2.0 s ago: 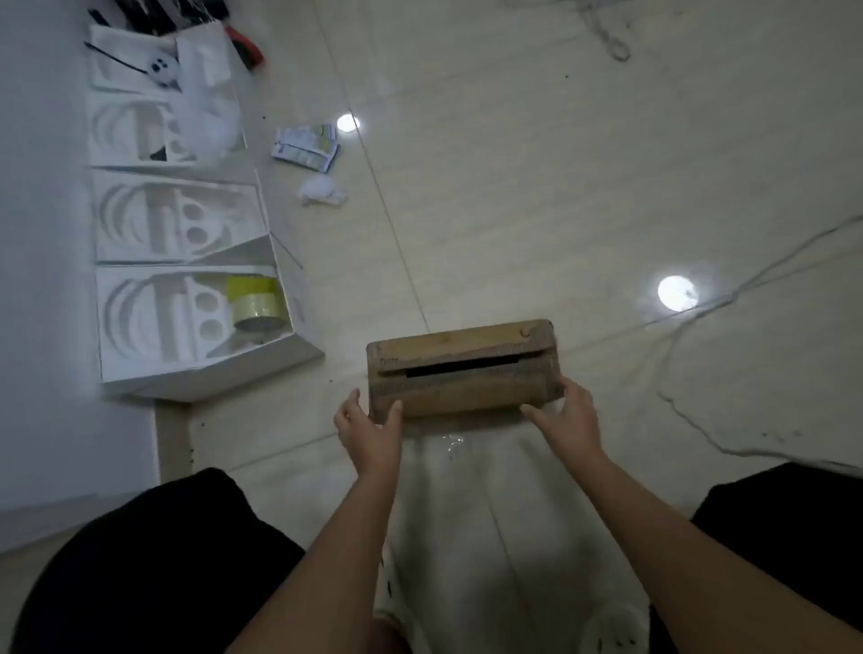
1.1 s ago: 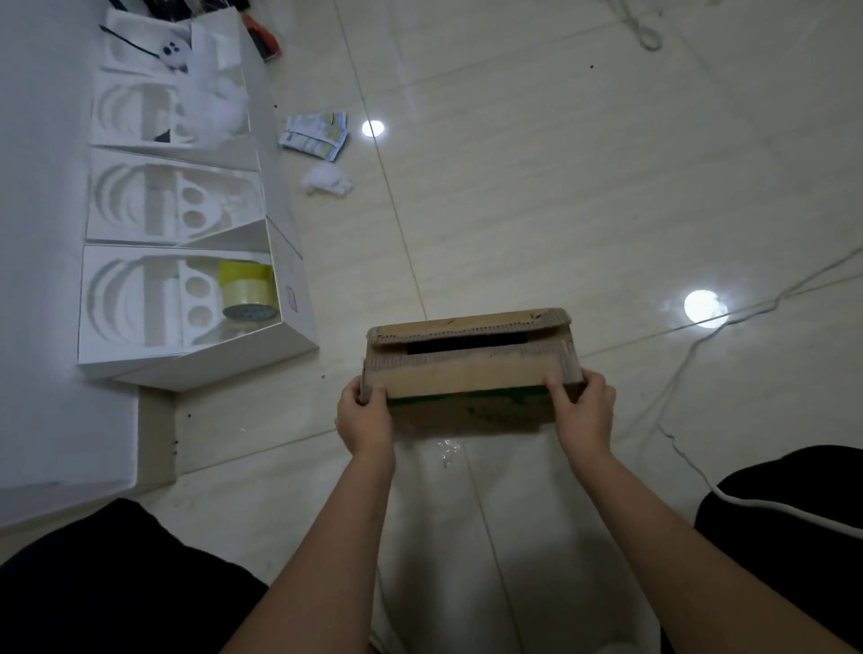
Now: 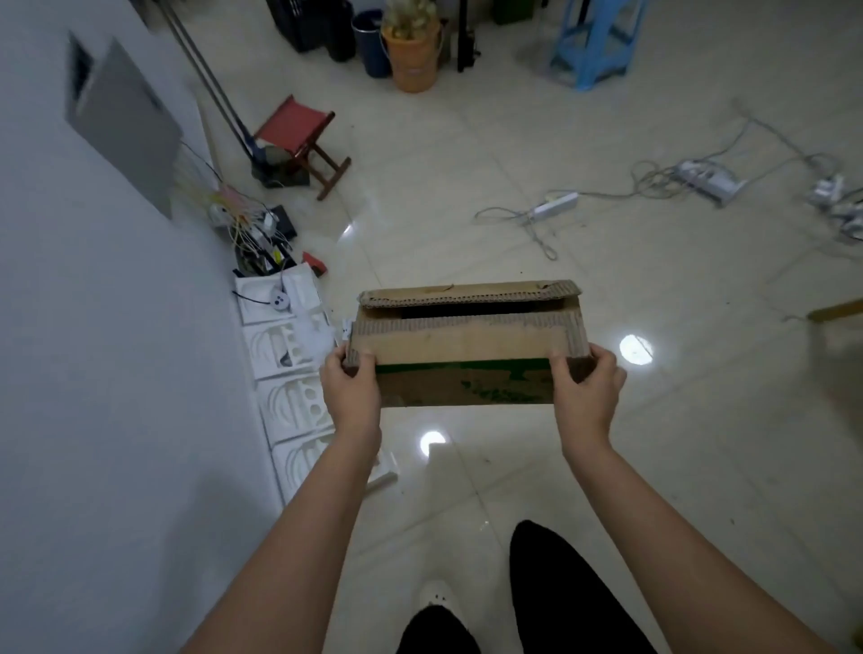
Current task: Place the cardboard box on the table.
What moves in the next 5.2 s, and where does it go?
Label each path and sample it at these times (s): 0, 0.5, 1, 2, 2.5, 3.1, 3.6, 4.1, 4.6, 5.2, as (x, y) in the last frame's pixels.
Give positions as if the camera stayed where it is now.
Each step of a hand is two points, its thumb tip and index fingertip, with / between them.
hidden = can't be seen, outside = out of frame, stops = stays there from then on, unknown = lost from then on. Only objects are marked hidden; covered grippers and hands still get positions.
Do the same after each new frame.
brown cardboard box with green print: (468, 345) (531, 187) (584, 82) outside outside outside outside outside outside outside
left hand: (363, 349)/(352, 343) (427, 191)/(412, 189) (491, 84)/(475, 86) outside outside outside outside outside outside outside
right hand: (557, 347)/(580, 344) (618, 186)/(638, 189) (665, 75)/(686, 83) outside outside outside outside outside outside outside

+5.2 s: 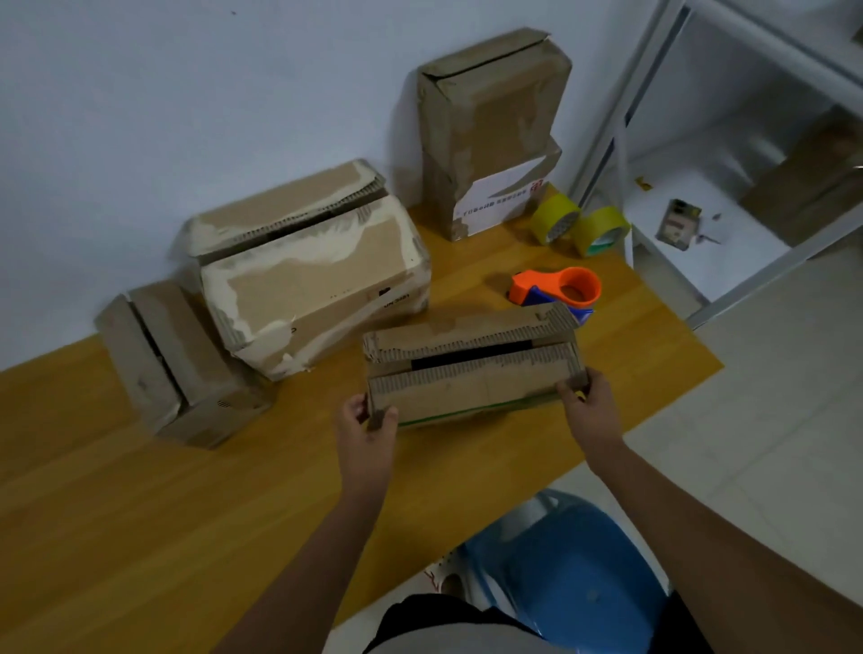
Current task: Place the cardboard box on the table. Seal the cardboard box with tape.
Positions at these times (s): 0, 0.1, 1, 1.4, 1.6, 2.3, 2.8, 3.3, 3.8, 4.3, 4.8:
brown cardboard box with green print: (473, 367) (476, 370) (490, 364) (486, 365) (484, 363) (483, 364) (486, 365) stops
orange and blue tape dispenser: (556, 291) (556, 291) (556, 291) (555, 291) (558, 276) (505, 310) (492, 321) (485, 328) (487, 326) (478, 327) (488, 329)
left hand: (390, 407)/(369, 397) (396, 410)/(375, 402) (507, 391)/(469, 339) (503, 399)/(468, 343) (501, 392)/(468, 339) (492, 384)/(460, 336) (415, 382)/(400, 352) (416, 338)/(427, 343) (421, 331)/(435, 330) (397, 335)/(407, 340) (361, 360)/(364, 359)
right hand: (560, 383)/(575, 371) (562, 384)/(577, 370) (571, 316)/(564, 296) (573, 313)/(553, 273) (578, 285)/(567, 257) (522, 289)/(518, 298) (505, 301)/(496, 303) (501, 307)/(501, 312) (503, 304)/(489, 304) (484, 307)/(471, 303) (482, 309)/(485, 310)

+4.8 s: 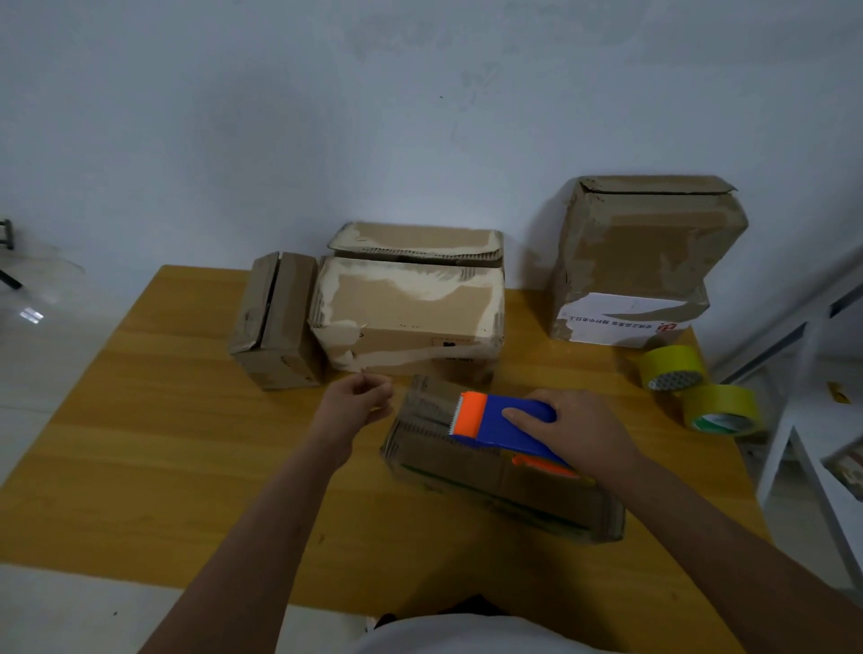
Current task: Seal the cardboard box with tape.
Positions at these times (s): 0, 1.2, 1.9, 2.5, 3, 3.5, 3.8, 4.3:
orange and blue tape dispenser: (510, 427) (482, 424) (475, 424) (474, 424) (479, 426) (491, 428) (526, 441) (524, 443)
left hand: (387, 386)/(391, 387) (378, 399)/(381, 399) (382, 407)/(389, 406) (434, 464)/(403, 395) (436, 473)/(437, 382) (435, 473)/(438, 384) (436, 474)/(438, 386) (473, 489)/(483, 392)
right hand: (506, 404)/(515, 408) (472, 401)/(496, 406) (467, 401)/(494, 412) (467, 399)/(494, 410) (467, 400)/(498, 412) (483, 409)/(504, 412) (516, 423)/(540, 426) (507, 423)/(536, 422)

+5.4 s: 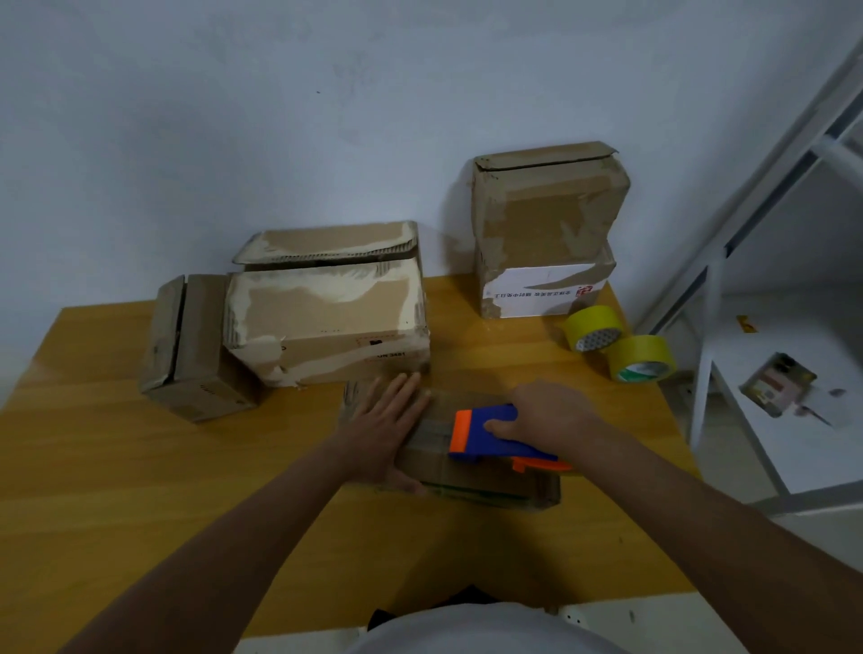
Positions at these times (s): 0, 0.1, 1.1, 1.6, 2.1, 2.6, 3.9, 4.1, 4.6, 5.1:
brown cardboard box with green print: (446, 445) (444, 445) (451, 441) (407, 442) (393, 438) stops
orange and blue tape dispenser: (502, 436) (500, 435) (562, 445) (517, 453) (503, 448) (558, 458) (562, 473) (597, 478) (583, 451) (588, 461)
left hand: (430, 489)/(428, 384) (452, 497)/(450, 392) (458, 491)/(451, 391) (452, 503)/(457, 404) (456, 501)/(461, 400) (457, 500)/(461, 399) (486, 510)/(488, 409) (486, 513)/(490, 409) (487, 512)/(489, 410) (475, 499)/(488, 408)
right hand: (482, 419)/(516, 417) (481, 416)/(516, 415) (545, 429)/(563, 418) (504, 436)/(521, 423) (492, 432)/(506, 419) (552, 446)/(554, 433) (550, 456)/(566, 455) (588, 451)/(605, 463) (566, 470)/(577, 430) (477, 449)/(507, 428)

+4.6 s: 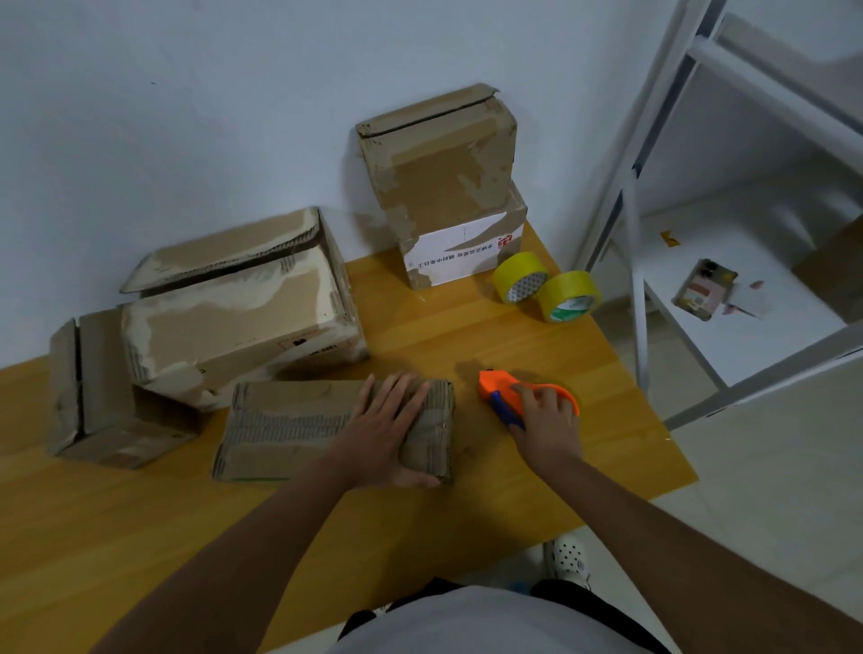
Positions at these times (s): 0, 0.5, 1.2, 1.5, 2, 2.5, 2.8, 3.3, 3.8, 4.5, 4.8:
brown cardboard box with green print: (336, 430) (334, 429) (408, 447) (448, 411) (415, 358) (414, 347) (411, 346) (412, 354) stops
orange and blue tape dispenser: (525, 399) (528, 409) (528, 409) (528, 409) (528, 409) (528, 399) (536, 396) (505, 401) (488, 424) (523, 422) (529, 414)
left hand: (439, 483)/(426, 383) (429, 473)/(424, 382) (353, 414)/(334, 382) (432, 401)/(425, 369) (422, 453)/(411, 392) (432, 441)/(406, 377) (431, 426)/(407, 373) (437, 353)/(449, 371) (421, 379)/(430, 384) (322, 399)/(326, 413) (345, 422)/(348, 433)
right hand: (514, 421)/(518, 380) (417, 425)/(447, 396) (479, 461)/(484, 456) (503, 465)/(509, 443) (496, 423)/(497, 400) (533, 424)/(540, 394) (552, 388)/(554, 395) (522, 373)/(514, 388) (491, 398)/(491, 409) (514, 393)/(513, 394) (528, 382)/(535, 397)

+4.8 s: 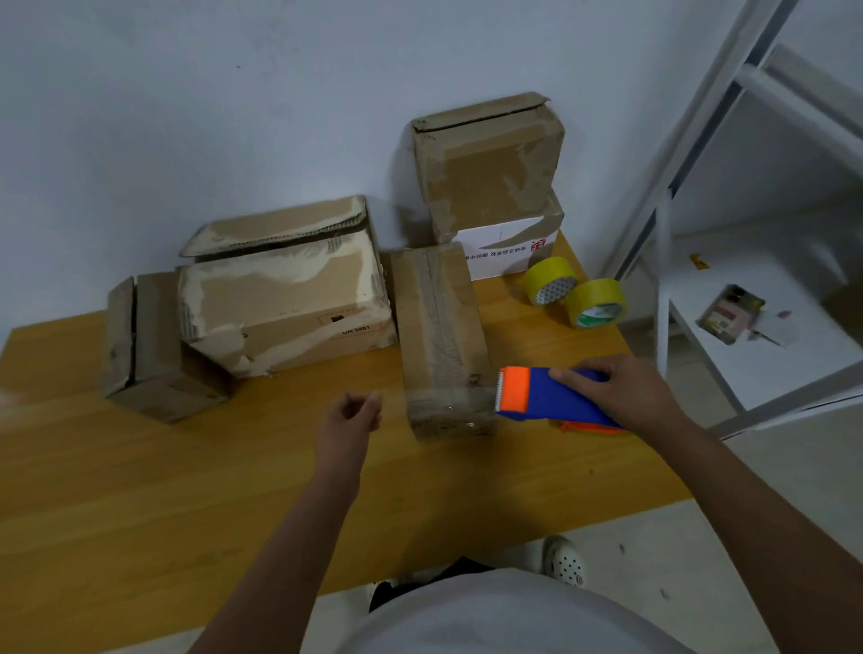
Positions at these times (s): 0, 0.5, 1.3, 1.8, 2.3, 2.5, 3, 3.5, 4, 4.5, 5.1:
orange and blue tape dispenser: (557, 398) (568, 397) (563, 399) (560, 400) (564, 400) (562, 402) (570, 403) (582, 408) (583, 410) (597, 372) (574, 394)
left hand: (376, 394)/(378, 406) (389, 404)/(393, 416) (410, 406)/(396, 413) (410, 407)/(399, 414) (392, 412)/(350, 391) (458, 439)/(466, 397) (495, 384)/(502, 368) (497, 393)/(503, 362) (497, 392)/(503, 363) (498, 391)/(502, 363) (487, 376)/(497, 355)
right hand: (558, 369)/(561, 386) (567, 374)/(566, 375) (560, 379)/(562, 381) (557, 380)/(559, 384) (560, 377)/(565, 389) (561, 377)/(564, 389) (567, 381)/(566, 385) (590, 394)/(578, 386) (586, 394)/(586, 385) (611, 360)/(623, 354) (519, 396)/(511, 403)

